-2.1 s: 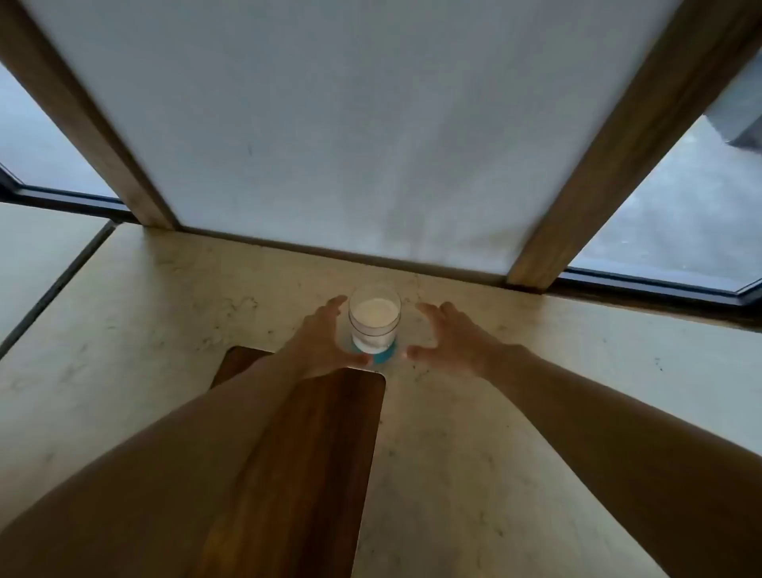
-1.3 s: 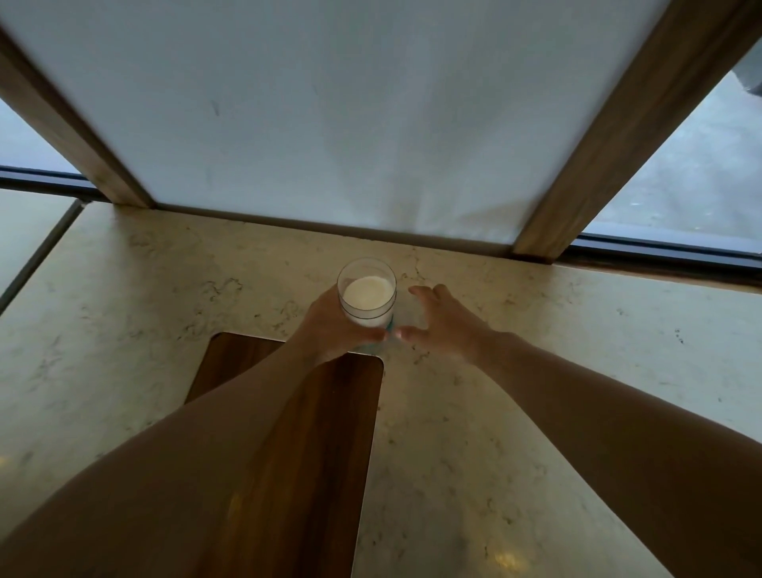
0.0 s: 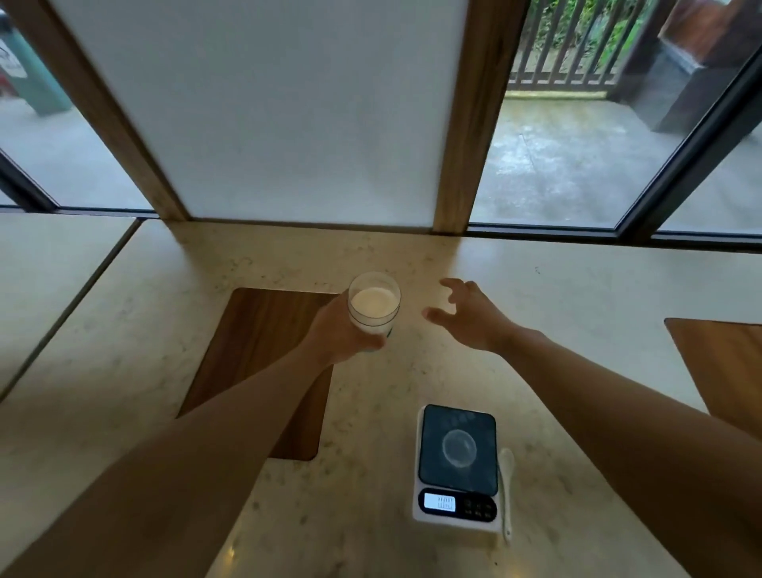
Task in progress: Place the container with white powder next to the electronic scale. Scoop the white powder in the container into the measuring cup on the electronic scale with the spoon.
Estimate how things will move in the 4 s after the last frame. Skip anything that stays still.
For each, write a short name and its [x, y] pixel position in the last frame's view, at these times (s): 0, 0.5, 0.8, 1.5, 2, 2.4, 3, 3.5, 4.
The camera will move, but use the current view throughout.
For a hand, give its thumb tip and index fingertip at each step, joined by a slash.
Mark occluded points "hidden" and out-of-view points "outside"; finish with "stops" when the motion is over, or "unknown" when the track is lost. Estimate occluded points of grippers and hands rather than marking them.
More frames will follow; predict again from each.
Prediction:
clear container of white powder with blue base: [374, 307] [405, 377] [410, 409] [397, 443] [399, 455] [397, 460] [399, 453] [402, 436] [405, 434]
white plastic spoon: [507, 489] [507, 489] [507, 489] [507, 489] [507, 489] [509, 489] [527, 435] [477, 389] [449, 435]
left hand: [387, 341]/[380, 302] [424, 416]/[411, 365] [431, 449]/[415, 397] [419, 484]/[401, 433] [417, 492]/[404, 441] [417, 498]/[403, 448] [416, 493]/[399, 434] [415, 476]/[396, 417] [420, 473]/[398, 413]
right hand: [421, 311]/[441, 280] [444, 381]/[460, 342] [454, 408]/[469, 367] [523, 481]/[525, 491] [503, 506]/[515, 516] [501, 506]/[514, 517] [518, 450]/[525, 475] [502, 410]/[497, 418] [485, 440]/[475, 437]

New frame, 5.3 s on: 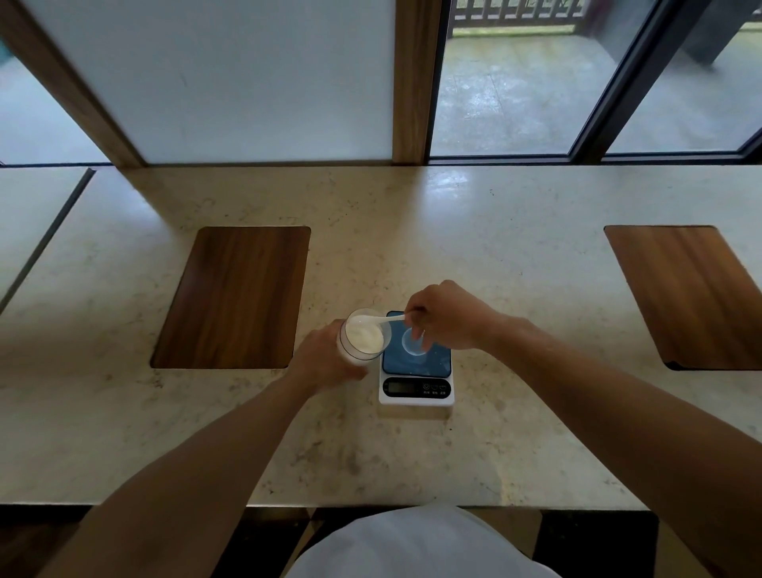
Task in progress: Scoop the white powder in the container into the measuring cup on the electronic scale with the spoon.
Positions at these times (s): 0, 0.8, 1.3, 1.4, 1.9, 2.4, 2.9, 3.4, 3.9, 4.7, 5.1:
clear container of white powder with blue base: [363, 338] [361, 342] [364, 342] [364, 342] [364, 341] [367, 337] [367, 336] [357, 348] stops
white plastic spoon: [388, 318] [389, 335] [392, 342] [391, 342] [393, 342] [401, 334] [414, 318] [434, 333] [441, 344] stops
left hand: [371, 369]/[357, 323] [368, 374]/[353, 327] [371, 375]/[357, 328] [371, 376]/[357, 328] [374, 376]/[358, 330] [376, 371]/[358, 326] [379, 362]/[362, 324] [366, 376]/[349, 335] [364, 380]/[345, 338] [366, 379]/[345, 335] [370, 378]/[350, 334]
right hand: [420, 325]/[417, 327] [410, 332]/[409, 344] [409, 337]/[407, 357] [406, 339]/[405, 358] [408, 339]/[409, 356] [420, 331]/[419, 349] [447, 320]/[445, 337] [469, 338]/[462, 354] [470, 350]/[463, 364] [458, 346]/[454, 363] [459, 341]/[456, 360]

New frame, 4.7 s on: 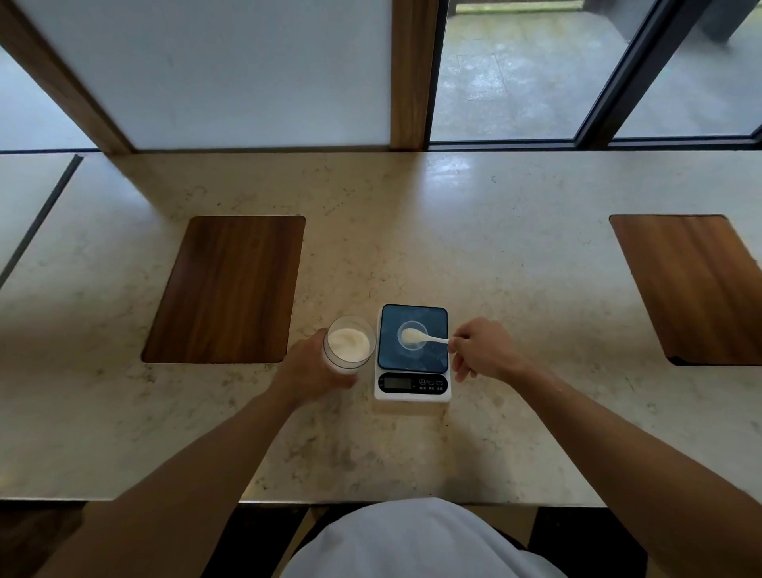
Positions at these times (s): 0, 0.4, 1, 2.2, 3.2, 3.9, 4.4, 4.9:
clear container of white powder with blue base: [348, 347] [351, 346] [354, 346] [360, 346] [363, 348] [364, 342] [358, 338] [351, 341]
white plastic spoon: [433, 340] [434, 338] [440, 333] [383, 343] [390, 349] [391, 338] [406, 319] [431, 328]
left hand: [360, 376]/[340, 330] [364, 375]/[345, 329] [365, 376]/[348, 330] [371, 376]/[354, 334] [372, 380]/[357, 331] [373, 372]/[357, 331] [372, 362]/[354, 325] [362, 369]/[344, 326]
right hand: [455, 341]/[451, 359] [456, 337]/[453, 356] [461, 338]/[462, 347] [406, 344]/[406, 350] [406, 344]/[406, 362] [419, 336]/[415, 355] [438, 320]/[435, 338] [462, 331]/[457, 350]

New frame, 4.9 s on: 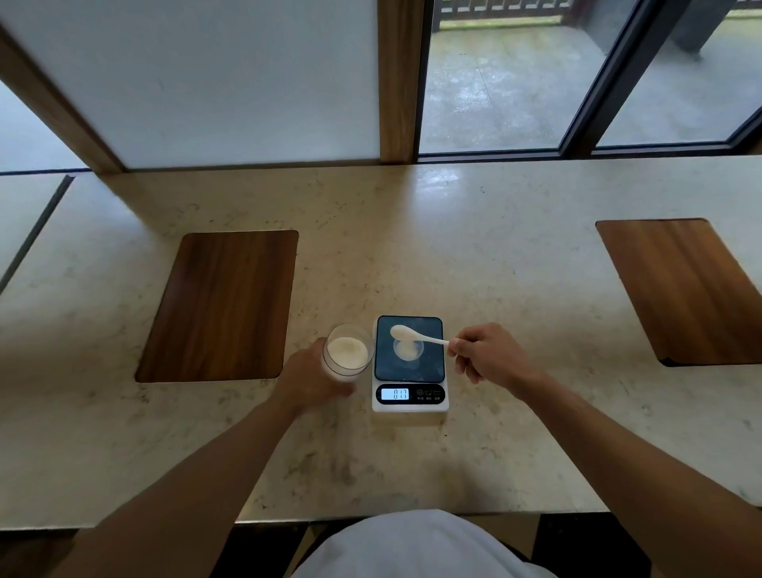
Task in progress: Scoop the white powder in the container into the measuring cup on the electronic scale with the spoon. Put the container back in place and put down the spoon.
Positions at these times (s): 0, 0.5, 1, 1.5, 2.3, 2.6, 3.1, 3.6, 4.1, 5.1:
clear container of white powder with blue base: [346, 354] [347, 355] [346, 355] [348, 355] [348, 355] [348, 355] [348, 352] [341, 330] [308, 276] [283, 189]
white plastic spoon: [426, 338] [429, 348] [429, 349] [431, 346] [434, 340] [433, 339] [434, 337] [397, 306] [364, 261] [326, 205]
left hand: [358, 382]/[339, 339] [359, 384]/[339, 341] [359, 382]/[340, 340] [358, 383]/[339, 340] [360, 385]/[340, 342] [362, 382]/[342, 340] [365, 380]/[345, 339] [362, 360]/[338, 320] [332, 304]/[310, 269] [301, 204]/[277, 185]
right hand: [457, 340]/[452, 360] [452, 349]/[449, 366] [452, 348]/[448, 364] [454, 344]/[453, 358] [458, 347]/[460, 359] [458, 352]/[459, 361] [458, 350]/[449, 360] [418, 323]/[407, 328] [371, 280]/[367, 282] [330, 219]/[326, 220]

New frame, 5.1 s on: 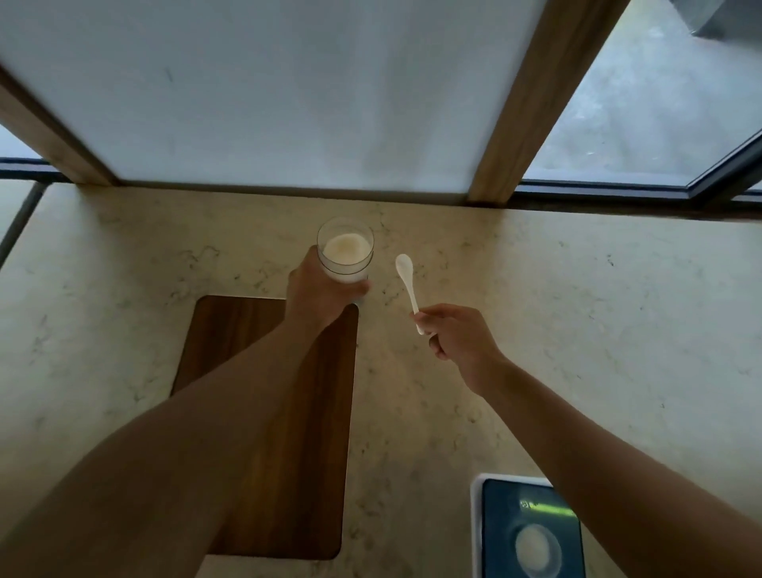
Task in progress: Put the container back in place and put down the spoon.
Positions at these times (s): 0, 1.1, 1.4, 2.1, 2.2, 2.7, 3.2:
clear container of white powder with blue base: [346, 257] [331, 246] [330, 253] stops
white plastic spoon: [412, 294] [396, 286] [401, 295] [541, 422] [574, 445] [634, 566] [602, 577]
left hand: [372, 283]/[335, 245] [363, 275]/[318, 233] [361, 289]/[309, 250] [465, 477]/[386, 386] [485, 519]/[403, 414] outside/[440, 512] outside/[450, 544]
right hand: [417, 318]/[411, 318] [402, 308]/[396, 307] [408, 322]/[402, 320] [546, 459]/[538, 451] [576, 482]/[569, 469] outside outside

